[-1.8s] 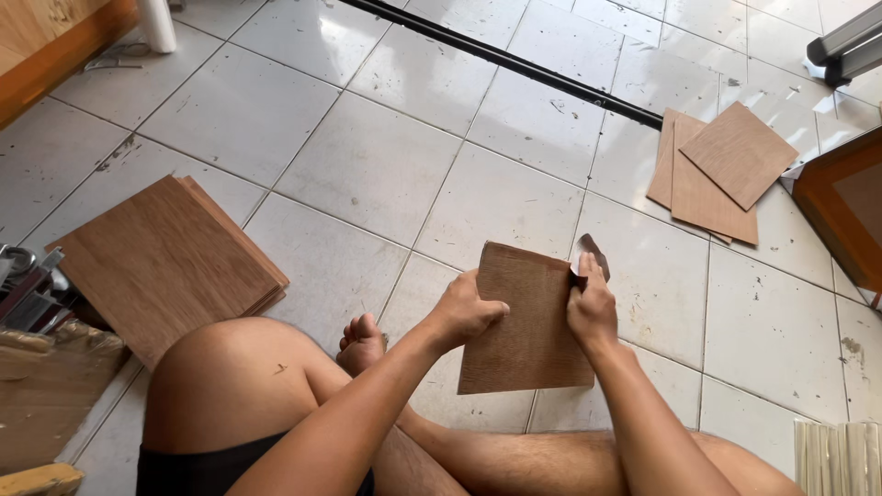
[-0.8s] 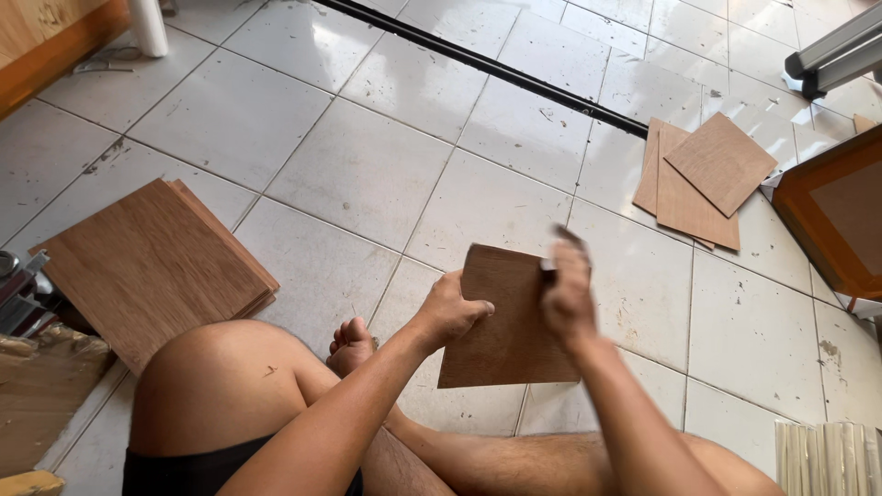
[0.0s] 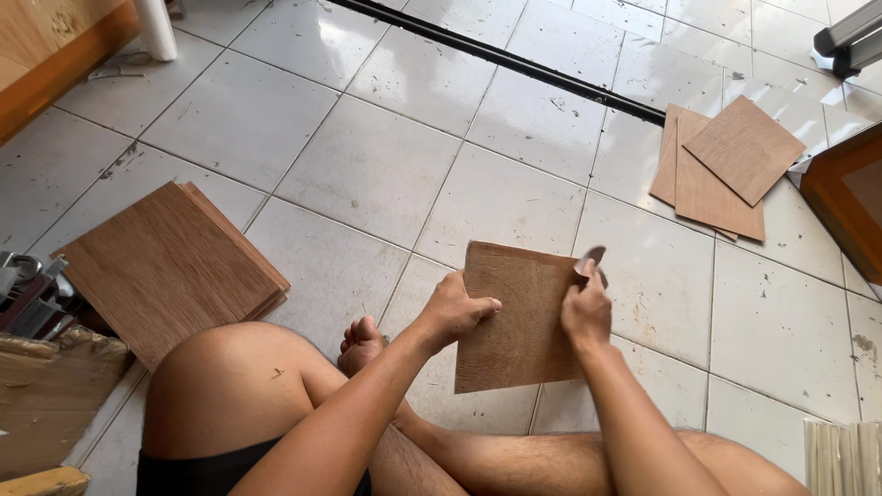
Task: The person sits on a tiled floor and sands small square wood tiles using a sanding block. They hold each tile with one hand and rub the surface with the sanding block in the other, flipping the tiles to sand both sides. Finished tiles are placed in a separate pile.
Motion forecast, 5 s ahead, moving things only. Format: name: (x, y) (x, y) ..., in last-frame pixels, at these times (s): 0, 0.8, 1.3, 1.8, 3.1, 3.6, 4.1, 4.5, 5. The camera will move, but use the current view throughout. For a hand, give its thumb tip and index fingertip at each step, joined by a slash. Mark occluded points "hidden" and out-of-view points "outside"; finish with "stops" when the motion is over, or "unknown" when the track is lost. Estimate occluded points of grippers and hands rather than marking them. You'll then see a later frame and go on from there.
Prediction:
folded sandpaper: (588, 266) (559, 269) (544, 266) (579, 279) (569, 278) stops
left hand: (500, 314)/(493, 301) (499, 322)/(497, 303) (495, 323)/(491, 299) (498, 316)/(492, 293) (481, 289)/(466, 299) stops
right hand: (576, 296)/(590, 265) (557, 300)/(549, 265) (546, 306)/(531, 263) (570, 316)/(564, 272) (551, 306)/(558, 281) stops

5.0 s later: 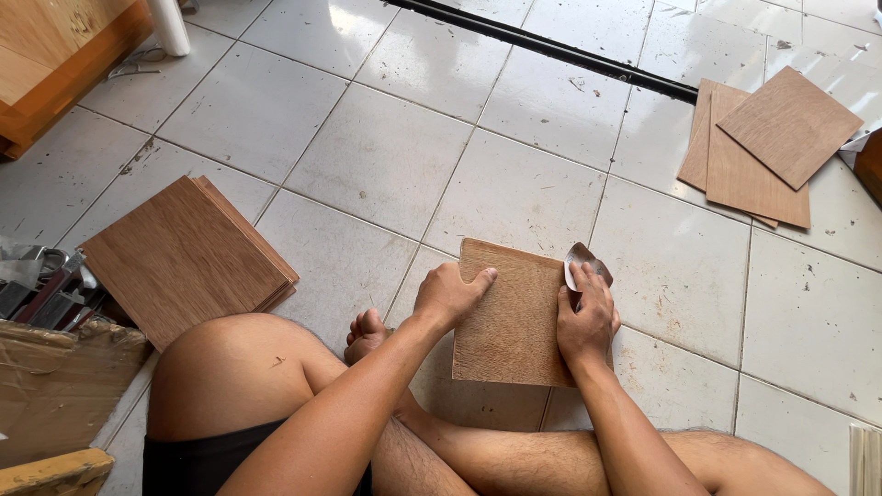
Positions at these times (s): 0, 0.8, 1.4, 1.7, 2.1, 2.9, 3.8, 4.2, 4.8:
square plywood tile: (515, 314) (536, 276) (506, 218) (521, 210) (502, 278) (475, 256) (478, 257) (483, 258) (491, 259)
folded sandpaper: (584, 266) (489, 220) (497, 262) (517, 265) (540, 271) (541, 291) (502, 277) (520, 277) (485, 285)
left hand: (487, 281)/(471, 291) (468, 228)/(511, 232) (436, 202)/(474, 195) (473, 219)/(493, 223) (473, 248)/(464, 247) (446, 226)/(422, 186) (447, 225)/(426, 194) stops
right hand: (565, 297)/(573, 271) (462, 276)/(467, 228) (479, 322)/(482, 271) (509, 304)/(549, 258) (533, 319)/(534, 274) (531, 323)/(529, 279) (502, 333)/(496, 282) (522, 321)/(520, 277) (503, 344)/(477, 287)

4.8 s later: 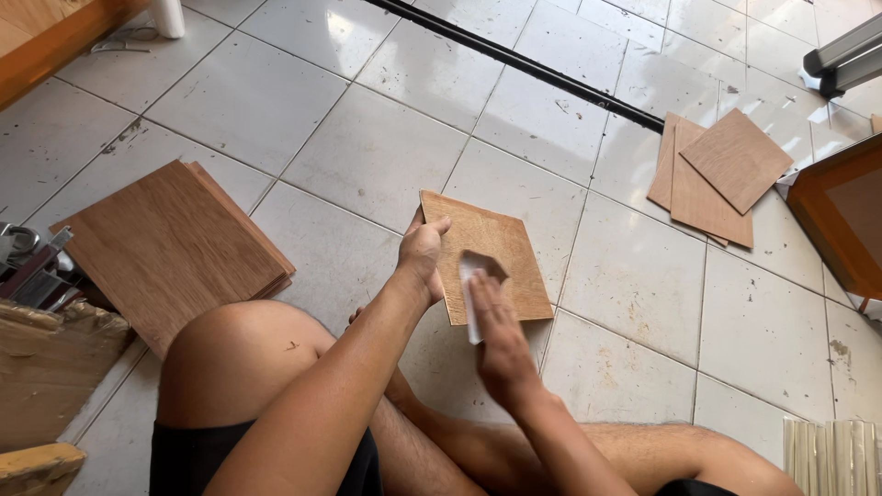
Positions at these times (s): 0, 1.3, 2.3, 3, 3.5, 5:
square plywood tile: (487, 259) (492, 258) (537, 288) (535, 283) (520, 253) (533, 294)
folded sandpaper: (481, 282) (510, 290) (581, 235) (613, 223) (609, 244) (502, 197)
left hand: (452, 219)/(433, 195) (460, 218)/(448, 193) (511, 235)/(514, 215) (491, 225)/(507, 227) (463, 209)/(462, 209) (523, 281)/(520, 257)
right hand: (495, 339)/(473, 285) (518, 345)/(512, 292) (540, 245)/(568, 217) (600, 218)/(608, 210) (618, 258)/(616, 281) (510, 259)/(496, 206)

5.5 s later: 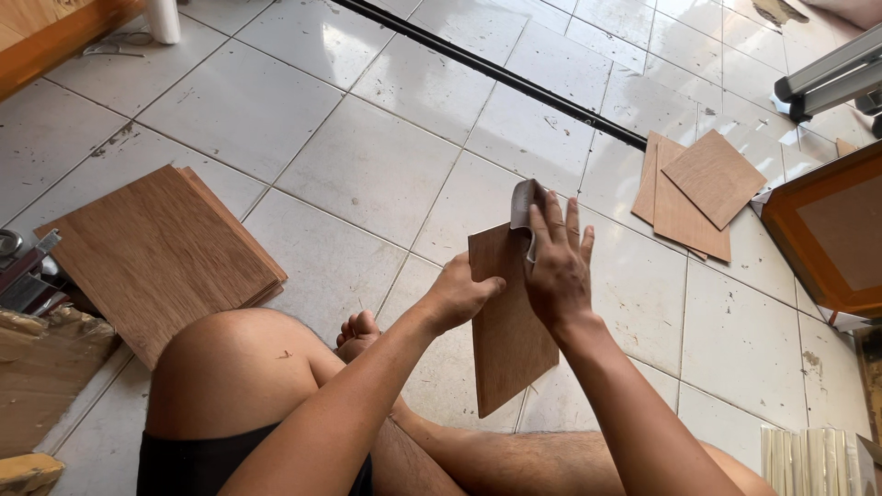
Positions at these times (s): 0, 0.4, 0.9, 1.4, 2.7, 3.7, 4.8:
square plywood tile: (514, 311) (518, 330) (517, 335) (517, 336) (519, 339) (525, 340) (515, 314)
folded sandpaper: (526, 211) (526, 221) (481, 229) (503, 234) (493, 248) (521, 236) (596, 253)
left hand: (503, 291)/(505, 279) (510, 304)/(511, 291) (507, 305)/(508, 294) (514, 306)/(514, 294) (506, 310)/(503, 302) (512, 313)/(509, 304) (518, 290)/(499, 277)
right hand: (536, 254)/(533, 215) (528, 253)/(506, 229) (481, 295)/(454, 251) (509, 290)/(490, 239) (501, 270)/(474, 255) (519, 261)/(497, 242) (581, 268)/(586, 265)

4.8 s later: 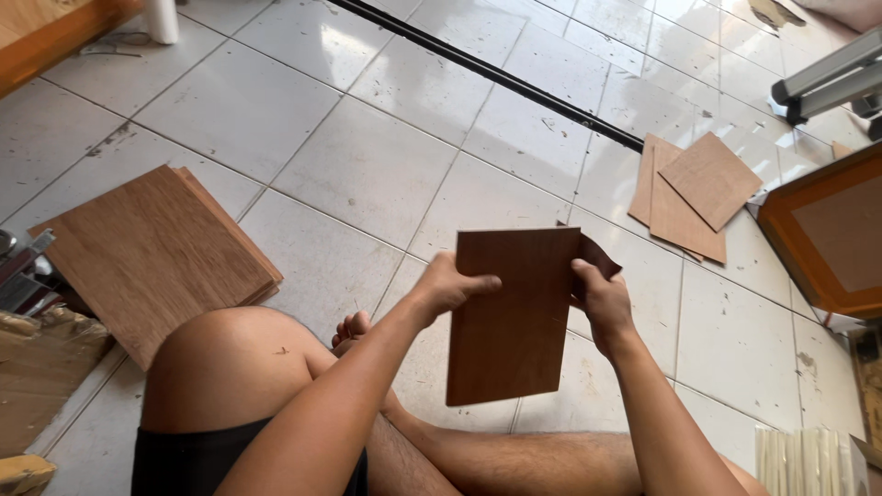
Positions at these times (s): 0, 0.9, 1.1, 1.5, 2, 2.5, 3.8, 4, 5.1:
square plywood tile: (511, 314) (508, 300) (516, 309) (509, 321) (503, 323) (501, 328) (507, 320) (509, 318) (527, 279)
folded sandpaper: (593, 254) (553, 195) (560, 204) (556, 211) (564, 222) (513, 212) (568, 222) (559, 216) (562, 212)
left hand: (514, 290)/(495, 277) (512, 282)/(518, 246) (513, 298)/(516, 268) (510, 310)/(513, 289) (504, 312)/(510, 293) (510, 307)/(520, 286) (513, 298)/(509, 289) (517, 294)/(514, 285) (468, 223)/(532, 239)
right hand: (577, 269)/(582, 266) (546, 218)/(545, 191) (540, 243)/(541, 196) (544, 248)/(542, 210) (550, 261)/(552, 221) (500, 264)/(501, 208) (546, 256)/(551, 212) (547, 263)/(550, 216) (574, 221)/(576, 226)

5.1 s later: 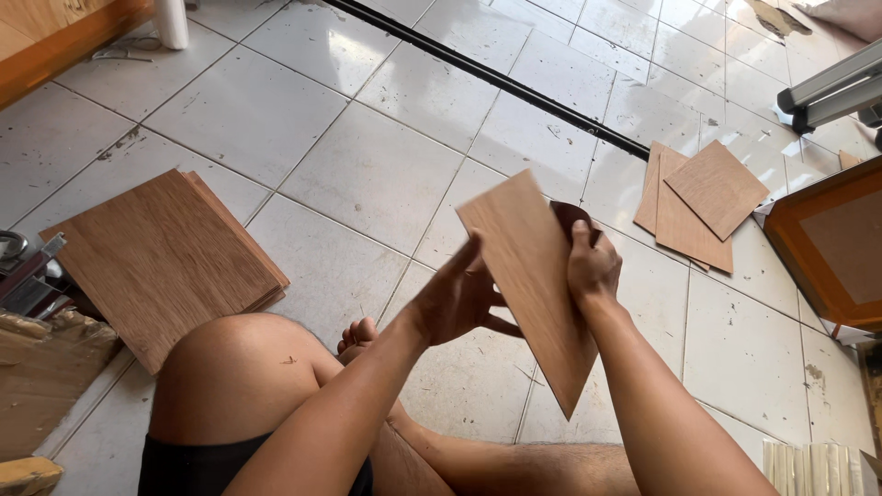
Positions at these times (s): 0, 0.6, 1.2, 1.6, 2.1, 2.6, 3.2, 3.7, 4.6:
square plywood tile: (535, 287) (519, 288) (519, 297) (519, 292) (512, 294) (506, 298) (510, 309) (533, 291) (501, 331)
folded sandpaper: (571, 220) (549, 210) (507, 214) (518, 224) (490, 222) (508, 222) (580, 257) (615, 293) (481, 226)
left hand: (478, 231)/(541, 247) (510, 271)/(513, 257) (496, 281)/(501, 280) (500, 276)/(502, 284) (494, 277)/(487, 289) (484, 283)/(486, 284) (499, 287)/(495, 289) (513, 277)/(508, 279) (489, 295)/(492, 288)
right hand: (582, 229)/(584, 235) (547, 265)/(546, 213) (524, 260)/(500, 213) (530, 259)/(506, 230) (512, 254)/(484, 225) (511, 267)/(501, 221) (566, 280)/(564, 248) (622, 282)/(623, 300) (505, 264)/(484, 221)

